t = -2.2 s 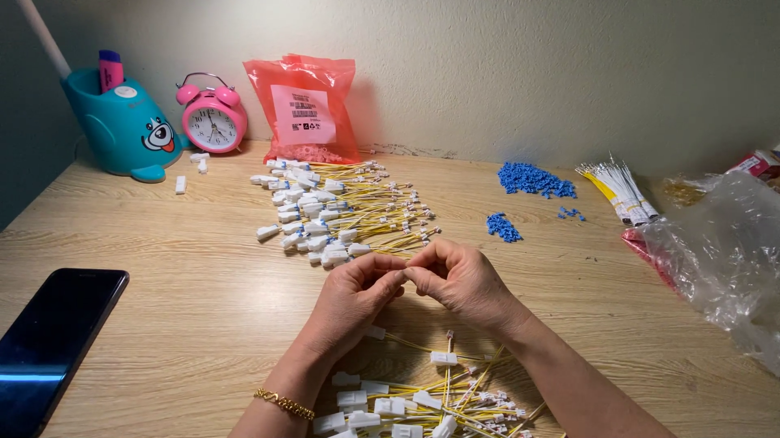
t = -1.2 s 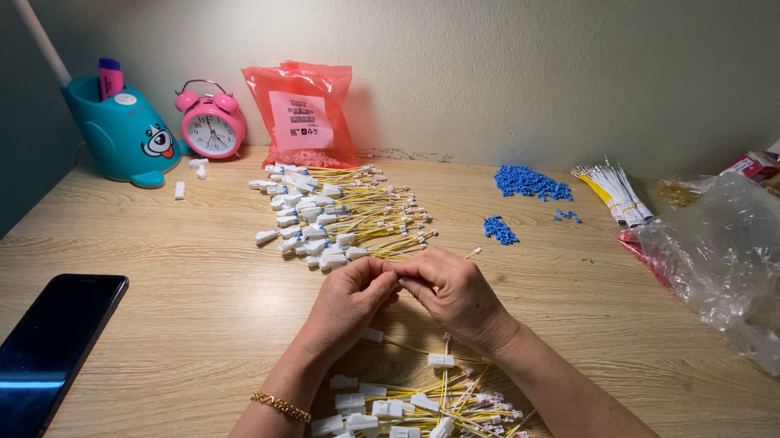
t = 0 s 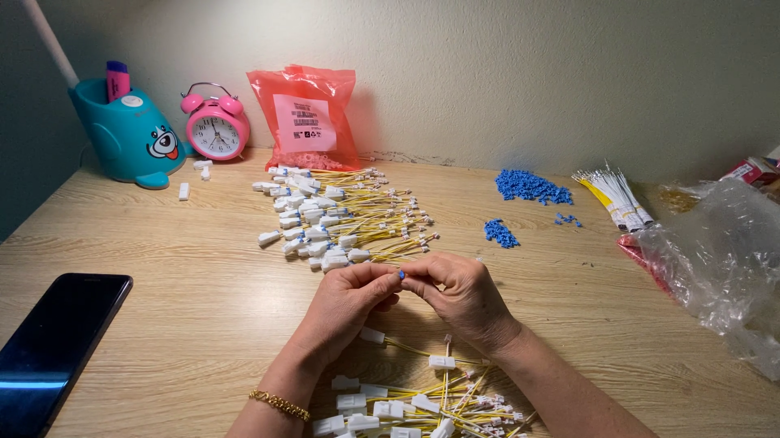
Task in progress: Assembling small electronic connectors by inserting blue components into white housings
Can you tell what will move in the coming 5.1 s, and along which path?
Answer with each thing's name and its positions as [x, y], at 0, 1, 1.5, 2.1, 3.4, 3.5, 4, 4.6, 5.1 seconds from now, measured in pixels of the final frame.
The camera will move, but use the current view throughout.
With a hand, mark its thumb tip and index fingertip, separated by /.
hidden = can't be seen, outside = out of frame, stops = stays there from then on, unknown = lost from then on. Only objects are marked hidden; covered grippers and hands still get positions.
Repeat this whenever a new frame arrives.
left hand: [400, 278]/[403, 277] [386, 260]/[397, 265] [386, 271]/[392, 261] [386, 273]/[393, 263] [386, 270]/[394, 265] [387, 268]/[395, 263] [386, 272]/[391, 264] [390, 273]/[393, 264] [386, 277]/[388, 272]

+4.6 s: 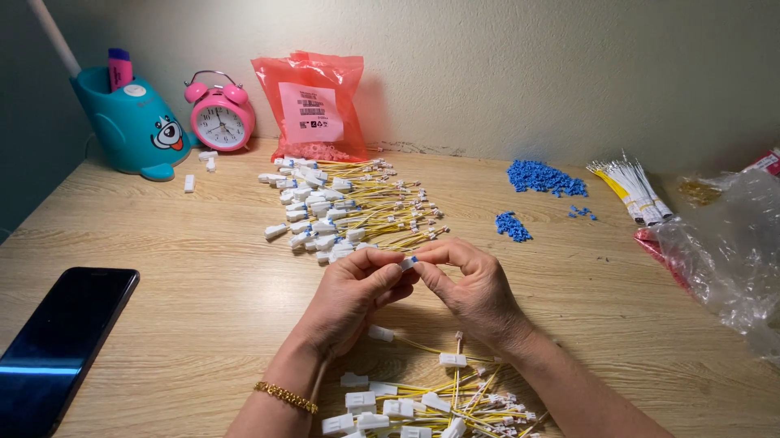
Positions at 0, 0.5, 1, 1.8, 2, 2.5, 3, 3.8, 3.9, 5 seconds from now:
white connector with yellow wires: [406, 263] [403, 268] [398, 269] [374, 274] [374, 274] [374, 274] hidden hidden hidden hidden
white connector with yellow wires: [384, 335] [384, 335] [384, 335] [390, 302] [397, 291] [315, 261] [379, 285] [385, 280] stops
small blue clip: [413, 259] [411, 266] [405, 266] [380, 271] hidden hidden hidden hidden hidden hidden
small blue clip: hidden hidden hidden hidden hidden hidden hidden [490, 245] [485, 239] [393, 274]
left hand: [400, 268]/[403, 259] [395, 273]/[398, 267] [390, 275]/[392, 266] [363, 246]/[362, 230] [392, 291]/[400, 274] [299, 256]/[309, 250] [367, 286]/[375, 274] [378, 283]/[380, 275] [376, 281]/[380, 274] [369, 276]/[377, 269]
right hand: [413, 268]/[412, 261] [413, 275]/[410, 268] [410, 275]/[405, 268] [421, 318]/[435, 321] [424, 310]/[435, 312] [463, 341]/[451, 330] [510, 235]/[494, 229] [492, 246]/[493, 245] [488, 242]/[486, 239] [392, 283]/[393, 277]

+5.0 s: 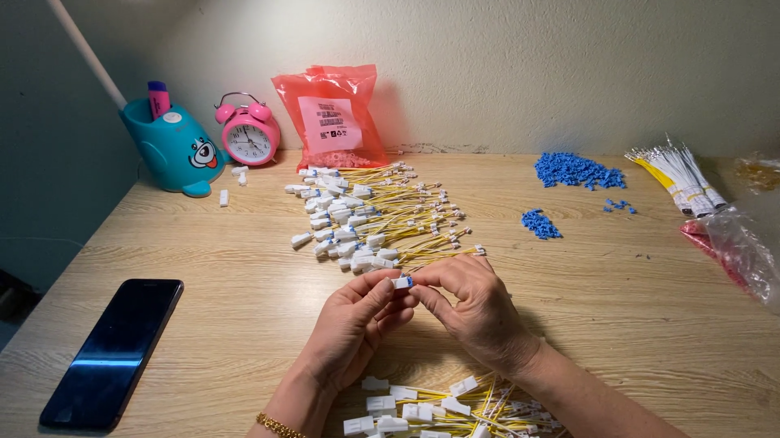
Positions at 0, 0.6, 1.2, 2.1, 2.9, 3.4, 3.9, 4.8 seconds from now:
white connector with yellow wires: hidden hidden hidden [442, 324] [390, 293] [390, 289] [409, 283] [422, 288]
small blue clip: hidden hidden hidden hidden [540, 243] [540, 237] [428, 279] [432, 283]
left hand: [389, 283]/[398, 275] [390, 284]/[396, 277] [380, 268]/[379, 257] [437, 323]/[442, 311] [380, 299]/[386, 286] [384, 293]/[387, 279] [404, 289]/[406, 276] [420, 301]/[421, 285]
right hand: [410, 291]/[411, 284] [409, 302]/[400, 285] [432, 303]/[424, 292] [449, 332]/[456, 329] [558, 242]/[543, 241] [543, 240]/[541, 243] [429, 284]/[426, 275] [428, 288]/[432, 294]

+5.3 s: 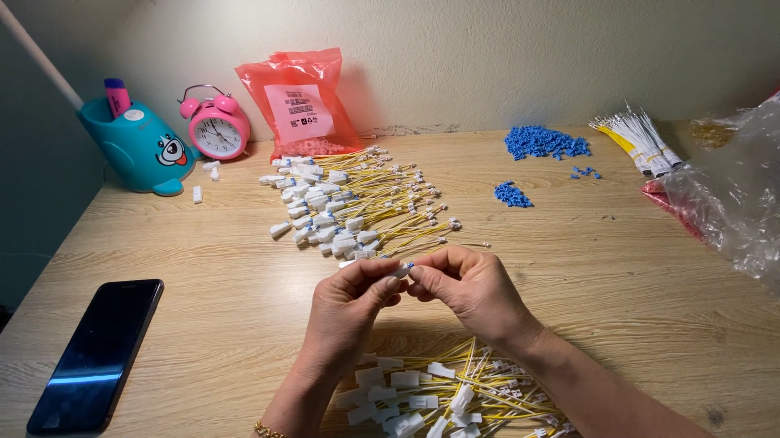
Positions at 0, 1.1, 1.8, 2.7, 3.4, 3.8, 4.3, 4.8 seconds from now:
white connector with yellow wires: [402, 270] [399, 273] [379, 263] [377, 260] hidden hidden hidden hidden
white connector with yellow wires: [441, 370] [441, 370] [441, 370] [426, 304] [383, 272] [382, 276] [381, 273] [392, 273]
small blue clip: [411, 265] [404, 271] [386, 257] hidden hidden hidden hidden hidden
small blue clip: hidden hidden hidden hidden hidden [509, 261] [505, 261] [398, 270]
left hand: [398, 279]/[400, 267] [393, 276]/[395, 265] [368, 261]/[367, 248] [395, 273]/[410, 270] [379, 281]/[382, 267] [378, 282]/[381, 265] [376, 278]/[379, 261] [389, 279]/[394, 270]
right hand: [414, 272]/[410, 271] [407, 278]/[401, 271] [429, 295]/[420, 297] [447, 311]/[462, 315] [550, 206]/[514, 191] [529, 233]/[519, 232] [507, 259]/[510, 262] [400, 271]/[399, 275]

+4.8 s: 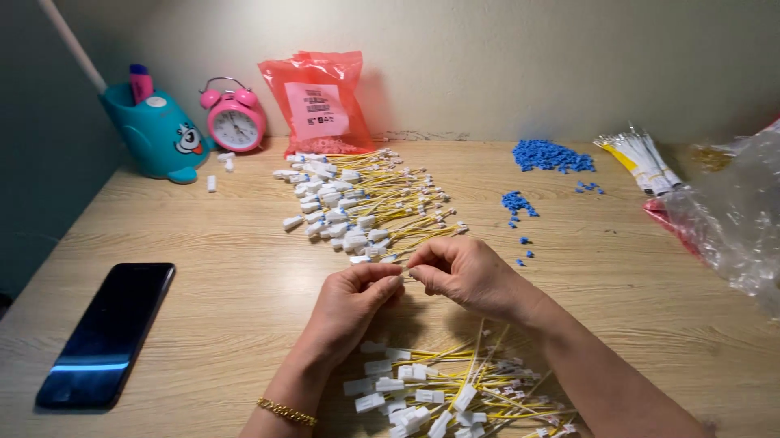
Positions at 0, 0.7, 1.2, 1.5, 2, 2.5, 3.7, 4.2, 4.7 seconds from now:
left hand: [399, 280]/[403, 272] [397, 278]/[399, 273] [394, 273]/[397, 272] [381, 266]/[384, 259] [382, 264]/[387, 259] [383, 266]/[390, 261] [377, 259]/[389, 261] [381, 263]/[389, 264] [388, 265]/[391, 263]
right hand: [412, 273]/[410, 276] [401, 270]/[393, 271] [398, 279]/[396, 274] [406, 273]/[408, 263] [400, 278]/[401, 271] [400, 279]/[403, 274] [397, 279]/[400, 270] stops

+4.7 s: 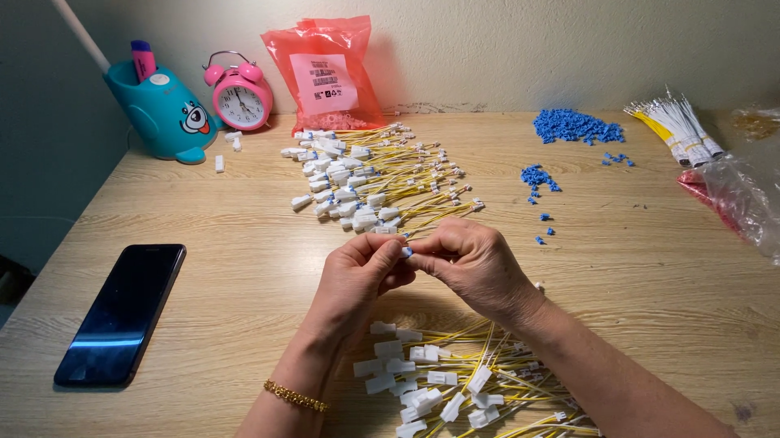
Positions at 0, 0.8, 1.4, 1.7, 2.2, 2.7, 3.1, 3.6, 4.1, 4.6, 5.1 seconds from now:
white connector with yellow wires: [480, 378] [480, 378] [472, 327] [427, 263] [404, 252] [403, 251] [410, 248] [399, 238] [406, 238] [405, 240] [403, 245]
small blue clip: [540, 240] [540, 240] [540, 240] [540, 240] [540, 238] [541, 237] [516, 228] [418, 235] [414, 233] [413, 235] [411, 244]
left hand: [398, 243]/[402, 241] [370, 232]/[370, 224] [412, 251]/[417, 240] [417, 251]/[427, 246] [392, 245]/[401, 254] [392, 248]/[398, 251] [400, 246]/[407, 251] [389, 242]/[394, 233] [396, 248]/[399, 238] [397, 248]/[400, 239] [390, 241]/[396, 238]
right hand: [405, 260]/[404, 250] [444, 329]/[443, 331] [481, 328]/[484, 334] [437, 262]/[447, 273] [496, 202]/[488, 203] [538, 241]/[540, 235] [518, 230]/[523, 239] [417, 243]/[417, 236] [408, 240]/[414, 238] [412, 245]/[413, 236] [416, 252]/[407, 244]

